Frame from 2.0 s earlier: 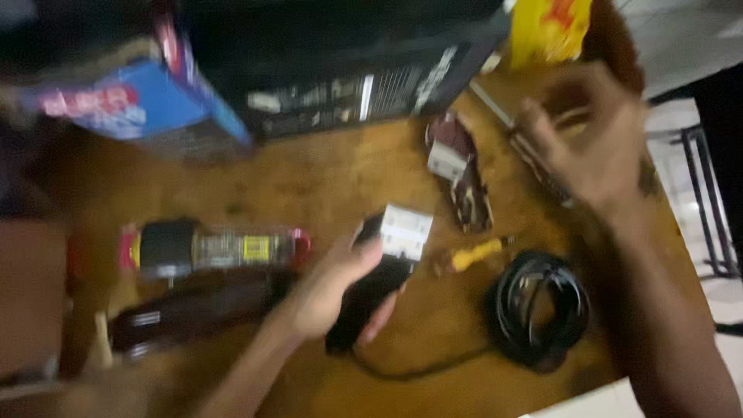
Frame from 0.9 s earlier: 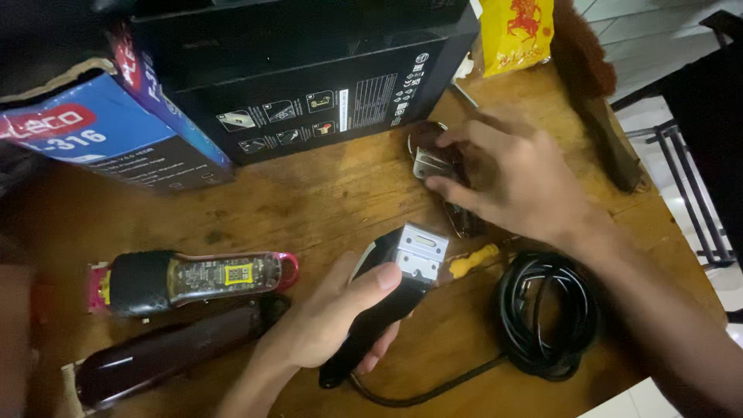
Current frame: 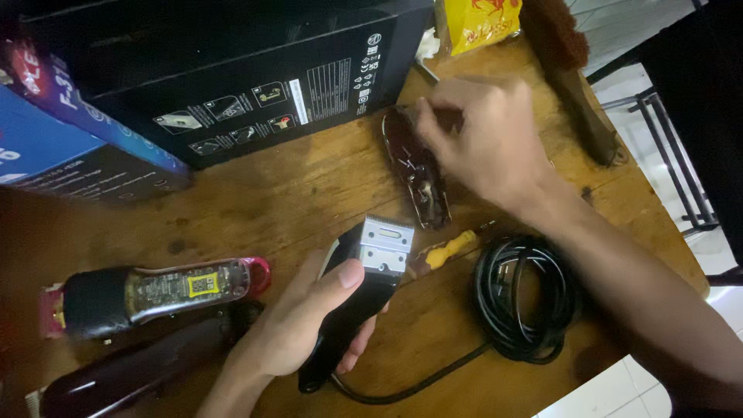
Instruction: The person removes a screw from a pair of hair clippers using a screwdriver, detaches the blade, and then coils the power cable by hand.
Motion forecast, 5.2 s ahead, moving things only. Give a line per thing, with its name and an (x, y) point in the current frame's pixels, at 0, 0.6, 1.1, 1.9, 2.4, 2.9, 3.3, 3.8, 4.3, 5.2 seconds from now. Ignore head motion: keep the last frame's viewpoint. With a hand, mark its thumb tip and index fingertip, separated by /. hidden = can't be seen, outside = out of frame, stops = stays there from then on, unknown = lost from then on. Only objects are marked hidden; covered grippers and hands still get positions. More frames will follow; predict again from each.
black corded hair clipper: (352, 302) (356, 302) (368, 292) (362, 289) (360, 294) (359, 286) (358, 286) (360, 283) (359, 281) (342, 258)
large silver comb blade: (420, 116) (405, 139) (401, 149) stops
small silver cutter blade: (388, 233) (391, 232) (396, 230) (454, 111) (404, 148) stops
small silver tension plate: (382, 258) (388, 255) (408, 255) (398, 246) (397, 247) (386, 237) (383, 237) (381, 241) (376, 238) (414, 145)
left hand: (354, 258)/(372, 293) (359, 255)/(375, 294) (390, 259)/(393, 286) (372, 243)/(379, 286) (373, 241)/(383, 284) (359, 240)/(383, 279) (357, 238)/(383, 274) (354, 234)/(381, 267) (347, 229)/(377, 265) (301, 200)/(373, 251)
right hand: (423, 104)/(426, 108) (414, 120)/(431, 125) (409, 240)/(391, 212) (463, 110)/(468, 91) (431, 133)/(433, 105) (394, 267)/(400, 217) (380, 254)/(394, 215) (375, 256)/(390, 222) (373, 254)/(389, 222) (423, 144)/(431, 133)

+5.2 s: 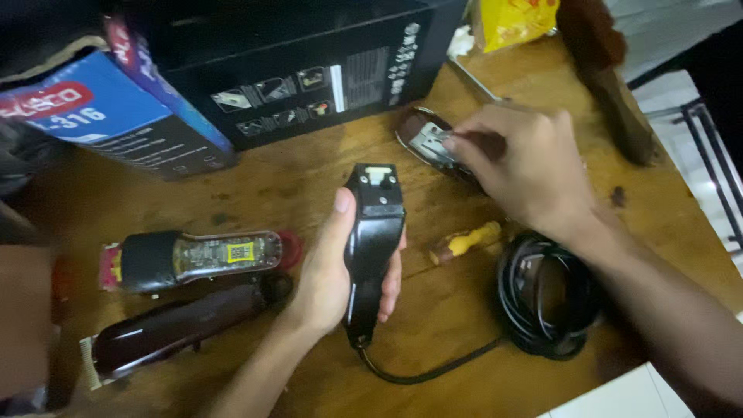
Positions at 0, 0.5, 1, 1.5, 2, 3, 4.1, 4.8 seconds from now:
black corded hair clipper: (371, 250) (355, 251) (365, 303) (355, 318) (348, 324) stops
black power cable: (549, 295) (549, 295) outside outside outside outside outside (650, 406)
left hand: (336, 191)/(401, 244) (326, 195)/(384, 242) (340, 254)/(390, 264) (335, 317)/(312, 311) outside outside (601, 415)/(613, 402) (593, 413)/(606, 416)
right hand: (452, 144)/(461, 133) (584, 226)/(592, 205) (654, 381)/(666, 359) (738, 413)/(739, 405) outside outside outside outside/(667, 414)

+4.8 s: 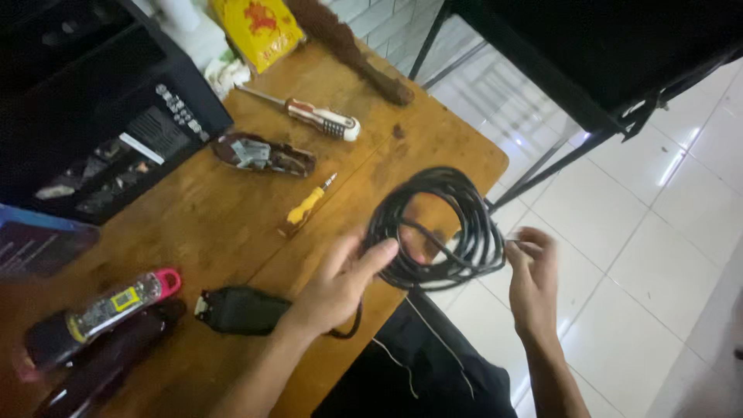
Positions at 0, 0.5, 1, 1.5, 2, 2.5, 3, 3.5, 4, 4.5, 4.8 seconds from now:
black power cable: (435, 229) (466, 240) (519, 246) (455, 266) (473, 272) (565, 270) (593, 263) (632, 287) (630, 278) (572, 282) (501, 268)
left hand: (397, 251)/(415, 250) (419, 250)/(436, 223) (394, 224)/(412, 239) (385, 226)/(405, 243) (382, 223)/(403, 239) (372, 214)/(388, 232) (368, 215)/(378, 232) (414, 225)/(405, 215) (503, 336)/(529, 272) (454, 238)/(432, 231) (441, 179)/(453, 197)
right hand: (513, 245)/(503, 235) (449, 306)/(448, 259) (562, 273)/(597, 257) (588, 309)/(635, 329) (474, 285)/(465, 273) (657, 280)/(638, 273) (660, 276)/(658, 283) outside/(655, 283) outside/(740, 309) (690, 321)/(694, 335) (523, 369)/(533, 367)

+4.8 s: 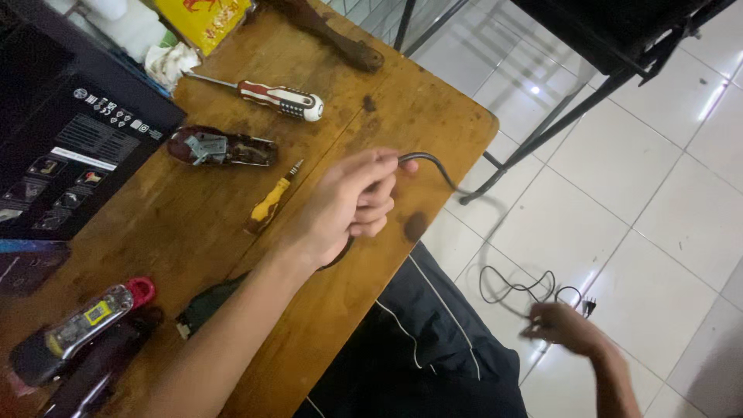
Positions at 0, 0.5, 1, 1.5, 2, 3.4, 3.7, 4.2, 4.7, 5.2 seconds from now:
black power cable: (488, 238) (458, 241) (479, 212) (492, 224) (501, 223) (479, 231) (472, 224) (472, 191) (479, 186) (480, 197)
left hand: (388, 158)/(406, 177) (437, 203)/(453, 227) (433, 194)/(429, 226) (429, 207)/(440, 228) (435, 234)/(454, 216) (425, 191)/(432, 211) (425, 182)/(440, 213) (456, 155)/(458, 172) (448, 135)/(450, 169) (455, 142)/(453, 179)
right hand: (524, 332)/(535, 329) (489, 252)/(487, 251) (519, 182)/(516, 206) (552, 187)/(548, 215) (570, 196)/(558, 222) (536, 213)/(522, 195) (520, 205)/(512, 227) (527, 166)/(504, 183) (533, 155)/(525, 161) (580, 144)/(578, 153)

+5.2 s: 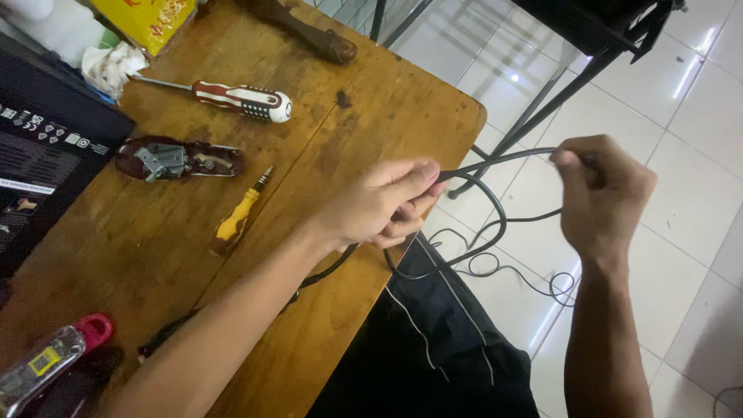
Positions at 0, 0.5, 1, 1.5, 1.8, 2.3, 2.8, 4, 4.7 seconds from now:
black power cable: (464, 215) (468, 211) (456, 200) (446, 169) (445, 175) (430, 200) (458, 201) (469, 221) (480, 224)
left hand: (433, 161)/(434, 200) (433, 166)/(430, 205) (416, 155)/(413, 186) (391, 139)/(410, 164) (392, 150)/(434, 153) (424, 159)/(437, 194) (423, 201)/(425, 206) (421, 212)/(412, 235) (447, 210)/(451, 226)
right hand: (564, 152)/(562, 161) (695, 153)/(674, 164) (623, 211)/(609, 221) (571, 263)/(576, 267) (542, 333)/(546, 324) (429, 186)/(447, 175) (514, 205)/(512, 201) (552, 212)/(553, 234) (538, 208)/(554, 238)

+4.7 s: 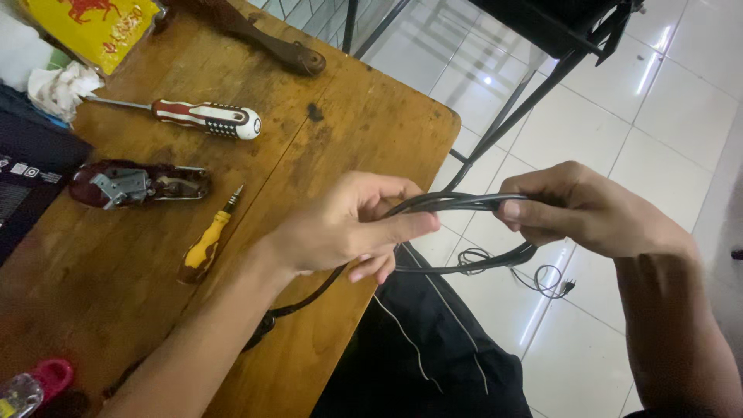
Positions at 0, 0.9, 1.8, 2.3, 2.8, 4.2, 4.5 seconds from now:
black power cable: (460, 230) (463, 227) (437, 216) (451, 212) (447, 227) (446, 236) (441, 233)
left hand: (425, 219)/(430, 234) (419, 179)/(419, 239) (418, 176)/(400, 231) (414, 186)/(416, 222) (406, 179)/(401, 216) (418, 186)/(416, 214) (421, 186)/(425, 206)
right hand: (516, 209)/(533, 238) (534, 201)/(554, 237) (474, 189)/(467, 177) (490, 170)/(490, 161) (497, 202)/(486, 208) (475, 220)/(470, 227) (477, 216)/(468, 223)

